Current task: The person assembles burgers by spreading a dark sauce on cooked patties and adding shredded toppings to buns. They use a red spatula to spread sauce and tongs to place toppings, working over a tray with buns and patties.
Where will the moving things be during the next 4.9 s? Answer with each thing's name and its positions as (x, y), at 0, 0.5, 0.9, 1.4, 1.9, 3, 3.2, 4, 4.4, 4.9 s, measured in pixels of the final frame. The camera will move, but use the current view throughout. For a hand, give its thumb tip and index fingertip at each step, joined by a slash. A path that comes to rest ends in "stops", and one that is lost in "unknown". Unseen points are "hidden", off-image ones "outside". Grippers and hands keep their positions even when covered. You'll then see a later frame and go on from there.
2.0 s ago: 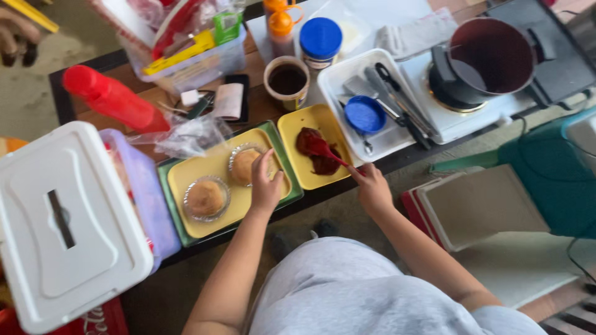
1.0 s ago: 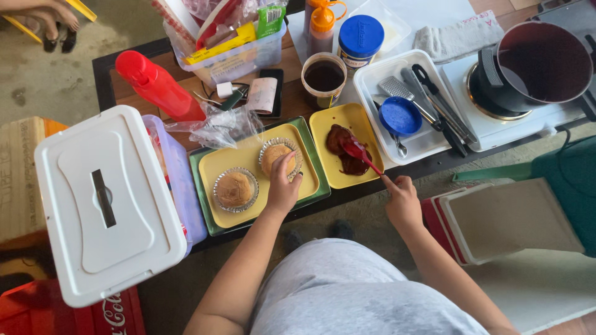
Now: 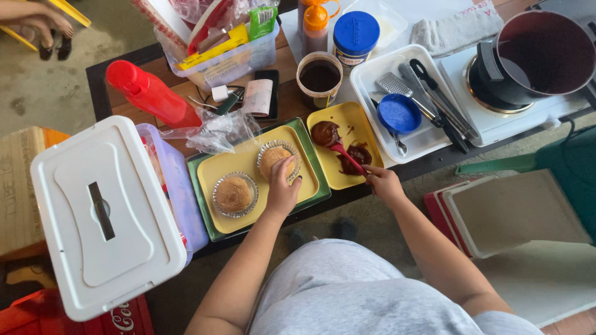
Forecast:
red spatula: (347, 156) (365, 143) (362, 142) (350, 156) (354, 153) (353, 148) (369, 154) (362, 163) (367, 176) (373, 171)
sauce-covered patty: (324, 133) (336, 132) (347, 130) stops
right hand: (370, 176)/(363, 166) (395, 181)/(387, 165) (388, 179)/(378, 160) (375, 197)/(366, 179) (374, 185)/(369, 174) (378, 188)/(367, 168) (393, 193)/(383, 174) (391, 198)/(380, 180) (398, 222)/(387, 201) (383, 212)/(384, 195)

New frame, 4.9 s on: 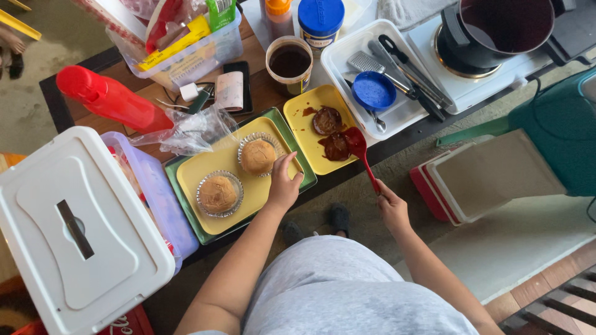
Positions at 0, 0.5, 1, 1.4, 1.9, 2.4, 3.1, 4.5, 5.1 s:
red spatula: (364, 159) (345, 162) (341, 151) (335, 152) (356, 132) (366, 138) (367, 136) (435, 124) (403, 131)
left hand: (301, 174)/(294, 154) (293, 176)/(288, 156) (286, 178)/(282, 158) (284, 179)/(281, 159) (297, 173)/(295, 151) (314, 158)/(311, 139) (322, 145)/(318, 125) (314, 144)/(312, 123) (314, 148)/(312, 128)
right hand: (379, 198)/(378, 181) (371, 199)/(364, 185) (372, 183)/(361, 168) (367, 184)/(353, 167) (376, 180)/(374, 160) (388, 175)/(390, 173) (396, 167)/(398, 166) (462, 148)/(449, 142) (381, 151)/(387, 142)

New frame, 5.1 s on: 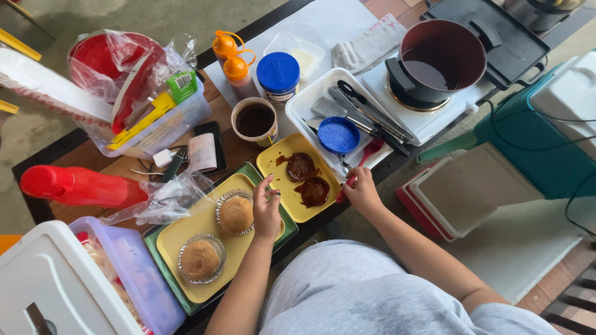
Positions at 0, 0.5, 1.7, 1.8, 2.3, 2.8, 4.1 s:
blue jar lid: (338, 135) (338, 136) (247, 95) (247, 99) (239, 117) (243, 120) (240, 102)
jar of dark sauce: (255, 122) (255, 122) (260, 125) (259, 126) (250, 132) (258, 135) (250, 115)
left hand: (278, 197)/(273, 178) (275, 188)/(266, 170) (233, 107)/(219, 103) (234, 111)/(224, 107) (244, 136)/(219, 122) (273, 134)/(229, 122) (269, 122)/(231, 108)
right hand: (345, 186)/(350, 175) (335, 127)/(334, 112) (255, 115)/(241, 64) (255, 120)/(245, 68) (248, 136)/(219, 93) (249, 139)/(219, 118) (226, 122)/(219, 81)

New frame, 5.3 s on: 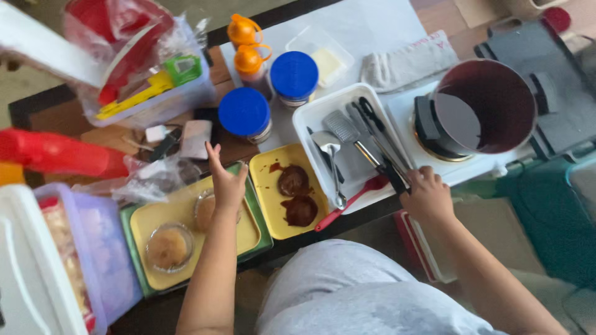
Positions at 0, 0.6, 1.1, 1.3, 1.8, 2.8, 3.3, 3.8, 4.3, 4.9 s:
jar of shredded slaw: (294, 89) (294, 89) (294, 89) (294, 89) (294, 89) (294, 89) (294, 89) (294, 89) (294, 89) (282, 74)
blue jar lid: (294, 74) (294, 74) (294, 74) (294, 74) (294, 74) (294, 74) (294, 74) (294, 74) (294, 74) (285, 53)
metal tongs with black tips: (386, 141) (386, 133) (399, 148) (386, 166) (321, 253) (156, 307) (105, 325) (299, 192) (255, 193) (255, 193)
clear plastic bag: (156, 178) (156, 178) (140, 170) (142, 165) (110, 181) (128, 176) stops
left hand: (247, 164)/(206, 141) (142, 239)/(114, 225) (188, 175)/(181, 170) (190, 170)/(177, 152) (161, 194)/(144, 168) (156, 212)/(162, 194) (148, 240)/(124, 221) (147, 244)/(128, 224) (174, 242)/(157, 221) (178, 260)/(173, 239)
right hand: (405, 194)/(410, 173) (416, 157)/(428, 157) (427, 193)/(435, 190) (415, 229)/(416, 218) (378, 260)/(379, 229) (293, 271)/(295, 244) (282, 249)/(274, 222) (369, 200)/(383, 184) (305, 128)/(311, 90) (277, 84)/(283, 22)

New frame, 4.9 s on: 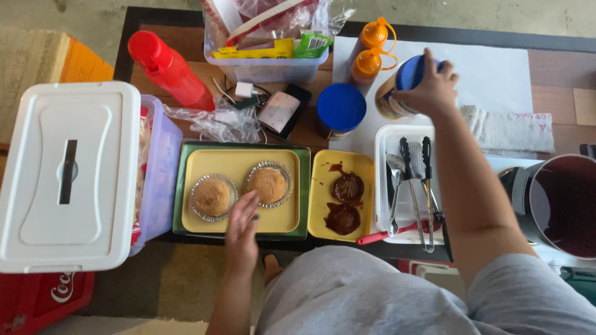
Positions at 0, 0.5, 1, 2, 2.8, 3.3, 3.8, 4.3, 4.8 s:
blue jar lid: (341, 106) (341, 106) (341, 106) (341, 106) (342, 104) (361, 101) (368, 102) stops
jar of dark sauce: (337, 120) (337, 120) (337, 120) (337, 120) (339, 119) (356, 116) (363, 116) stops
jar of shredded slaw: (402, 94) (349, 192) (340, 206) (302, 218) (283, 190) (286, 160) (312, 120) (312, 106) (318, 113)
blue jar lid: (417, 78) (372, 184) (369, 218) (398, 102) stops
left hand: (255, 218)/(253, 197) (321, 178)/(361, 168) (310, 206)/(336, 176) (266, 213)/(298, 192) (248, 190)/(283, 168) (245, 167)/(281, 143) (279, 128)/(306, 118) (273, 97)/(302, 100) (277, 98)/(299, 102)
right hand: (395, 101)/(429, 50) (369, 230)/(353, 153) (359, 259)/(358, 179) (422, 89)/(410, 84) (325, 131)/(330, 85) (357, 136)/(349, 92) (330, 103)/(329, 69) (332, 92)/(341, 80) (332, 145)/(342, 116)

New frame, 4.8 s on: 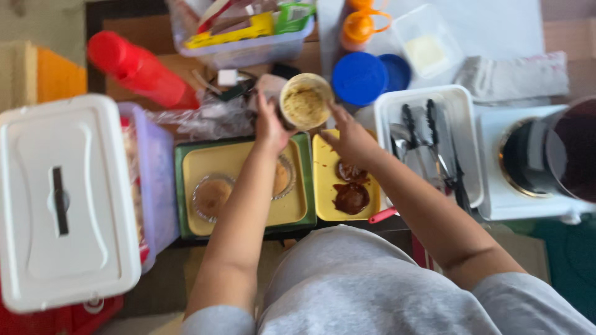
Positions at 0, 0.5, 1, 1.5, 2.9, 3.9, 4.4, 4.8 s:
jar of shredded slaw: (304, 103) (294, 113) stops
metal tongs with black tips: (426, 144) (421, 150) (423, 158) (317, 213) (319, 143) (262, 194) (259, 177) (240, 198)
clear plastic bag: (214, 118) (214, 118) (205, 132) stops
top half of a bun: (279, 177) (279, 177) (279, 177) (279, 177) (268, 170) (254, 177) stops
foil cup with bottom bun: (282, 177) (282, 177) (282, 177) (282, 177) (258, 207) (254, 217) stops
left hand: (257, 93)/(281, 93) (241, 168)/(238, 151) (228, 144)/(219, 132) (211, 198)/(207, 183) (250, 228)/(248, 213) (219, 246)/(209, 235) (212, 250)/(199, 239) (215, 246)/(201, 233)
right hand: (323, 136)/(330, 104) (422, 198)/(440, 174) (420, 202)/(443, 179) (346, 251)/(344, 224) (352, 144)/(337, 134) (293, 200)/(273, 186) (282, 181)/(269, 168) (260, 221)/(258, 197)

